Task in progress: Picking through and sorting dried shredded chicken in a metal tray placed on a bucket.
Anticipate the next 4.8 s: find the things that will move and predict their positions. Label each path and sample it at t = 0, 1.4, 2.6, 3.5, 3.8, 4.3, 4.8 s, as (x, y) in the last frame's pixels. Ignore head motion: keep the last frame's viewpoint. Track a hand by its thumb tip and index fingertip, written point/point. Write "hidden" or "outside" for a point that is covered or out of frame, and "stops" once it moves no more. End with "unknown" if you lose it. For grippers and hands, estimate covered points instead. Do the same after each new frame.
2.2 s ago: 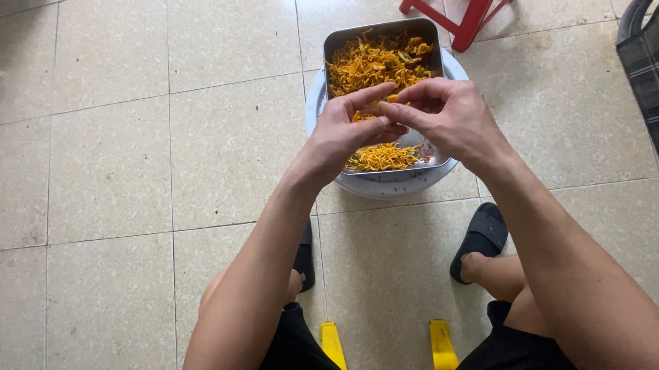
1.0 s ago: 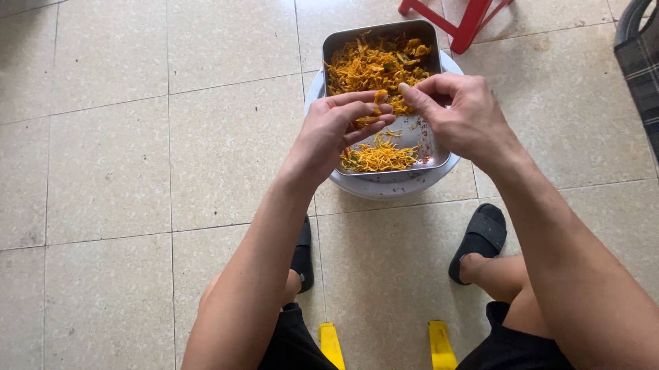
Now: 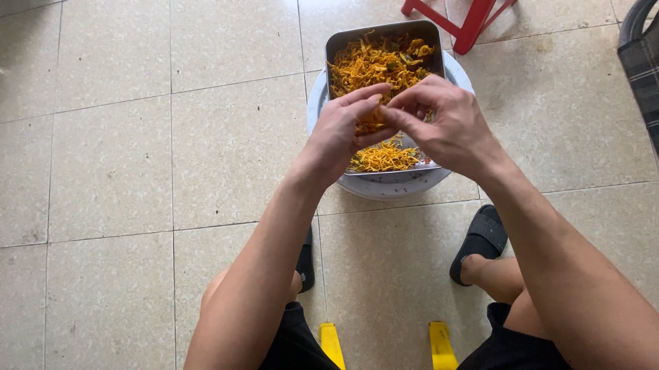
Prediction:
small clump of orange dried shredded chicken: (375, 115) (373, 128) (369, 109) (380, 99) (386, 98) stops
left hand: (373, 94)/(387, 88) (380, 88)/(399, 103) (389, 109)/(389, 85) (389, 100)/(397, 101) (391, 103)/(400, 104) (386, 102)/(391, 107) (388, 100)/(394, 103)
right hand: (388, 116)/(394, 109) (417, 71)/(413, 79) (395, 98)/(400, 102) (410, 81)/(404, 89) (407, 84)/(399, 88) (400, 94)/(402, 91) (404, 92)/(399, 90)

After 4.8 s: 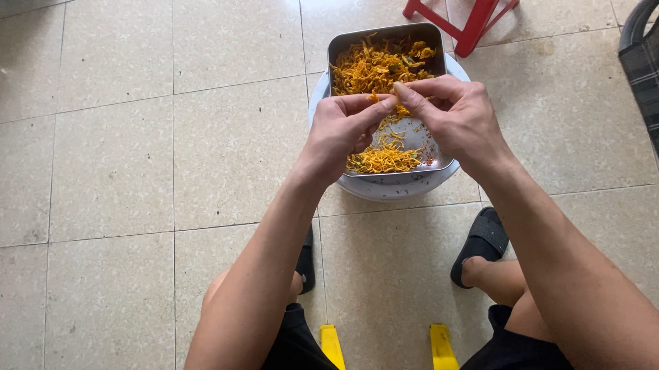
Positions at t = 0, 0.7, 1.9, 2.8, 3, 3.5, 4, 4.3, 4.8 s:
small clump of orange dried shredded chicken: (385, 99) (383, 98) (385, 99) (384, 101) (376, 104) (373, 126) (390, 109) (400, 103) (398, 97)
left hand: (389, 102)/(395, 105) (384, 99)/(390, 102) (390, 100)/(392, 97) (389, 103)/(391, 102) (383, 103)/(385, 103) (386, 130)/(374, 137) (399, 119)/(396, 114) (392, 105)/(402, 107) (389, 101)/(402, 104)
right hand: (404, 94)/(400, 92) (401, 96)/(391, 101) (403, 91)/(402, 94) (402, 96)/(398, 99) (415, 84)/(406, 94) (402, 119)/(411, 118) (394, 104)/(393, 103) (407, 87)/(407, 97) (404, 90)/(403, 93)

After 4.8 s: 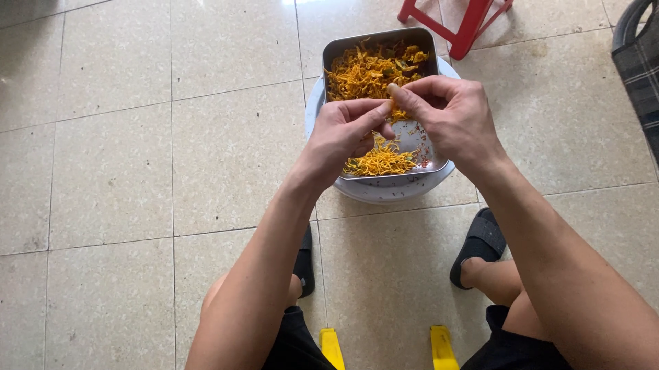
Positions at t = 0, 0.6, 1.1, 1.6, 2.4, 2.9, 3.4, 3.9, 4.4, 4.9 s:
small clump of orange dried shredded chicken: (392, 100) (387, 94) (383, 83) (382, 88) (386, 96) (386, 95) (381, 102) (373, 100) (384, 97) (381, 94)
left hand: (383, 103)/(397, 106) (381, 100)/(392, 100) (371, 86)/(377, 103) (376, 94)/(383, 105) (378, 104)/(391, 101) (380, 101)/(390, 98) (383, 108)/(386, 105) (372, 101)/(374, 99) (382, 101)/(387, 104) (370, 97)/(374, 98)
right hand: (398, 93)/(397, 96) (397, 91)/(399, 91) (400, 87)/(396, 88) (401, 83)/(396, 86) (393, 90)/(390, 93) (391, 93)/(388, 97) (387, 98)/(387, 106) (400, 82)/(399, 94) (389, 95)/(392, 98) (396, 92)/(395, 92)

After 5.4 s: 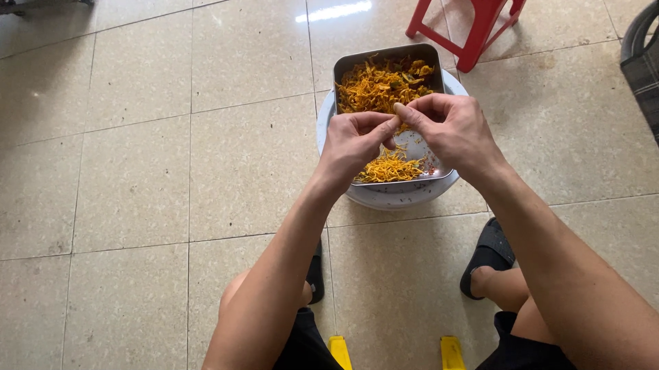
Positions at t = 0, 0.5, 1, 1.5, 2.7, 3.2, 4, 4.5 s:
left hand: (395, 119)/(400, 123) (388, 118)/(390, 117) (395, 118)/(401, 117) (395, 119)/(398, 118) (383, 128)/(389, 109) (397, 125)/(401, 108) (398, 116)/(401, 112) (398, 120)/(400, 115)
right hand: (402, 112)/(405, 116) (410, 106)/(408, 117) (403, 111)/(404, 121) (402, 113)/(404, 117) (403, 118)/(404, 121) (415, 99)/(410, 106) (418, 96)/(409, 110) (405, 109)/(405, 115)

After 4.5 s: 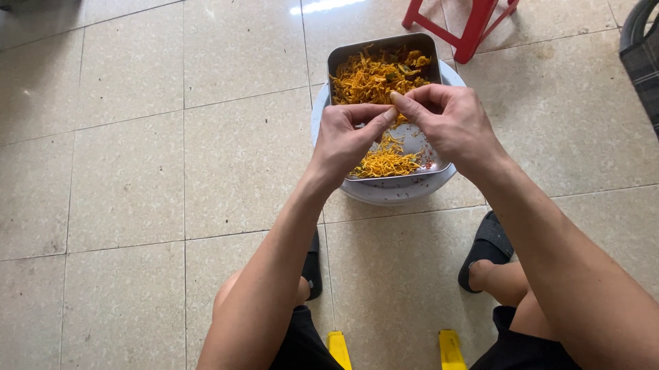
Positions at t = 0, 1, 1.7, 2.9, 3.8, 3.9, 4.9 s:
small clump of orange dried shredded chicken: (394, 103) (395, 104) (392, 102) (394, 98) (384, 109) (383, 111) (388, 105)
left hand: (392, 113)/(394, 108) (393, 111)/(397, 108) (390, 108)/(394, 107) (378, 101)/(387, 100) (379, 109)/(385, 112) (382, 113)/(383, 116) (377, 97)/(384, 105)
right hand: (399, 102)/(400, 108) (400, 103)/(402, 107) (399, 102)/(399, 106) (412, 89)/(412, 85) (413, 87)/(409, 93) (407, 97)/(408, 102) (405, 111)/(392, 76)

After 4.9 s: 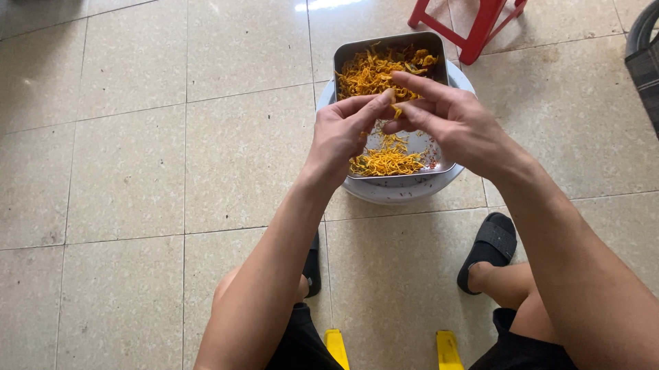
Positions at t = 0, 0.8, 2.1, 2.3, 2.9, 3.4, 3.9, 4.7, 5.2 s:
small clump of orange dried shredded chicken: (394, 103) (362, 81) (391, 91) (443, 93) (445, 91) (404, 87) (386, 104) (394, 114) (400, 120)
left hand: (384, 95)/(389, 103) (360, 85)/(364, 101) (387, 94)/(395, 90) (436, 92)/(440, 94) (441, 96)/(449, 97) (402, 99)/(409, 90) (381, 109)/(393, 106) (384, 118)/(389, 117) (394, 119)/(402, 125)
right hand: (411, 109)/(399, 74) (408, 99)/(403, 100) (418, 86)/(410, 89) (458, 91)/(460, 92) (455, 85)/(461, 94) (411, 80)/(411, 87) (391, 94)/(394, 107) (403, 105)/(412, 106) (407, 119)/(406, 113)

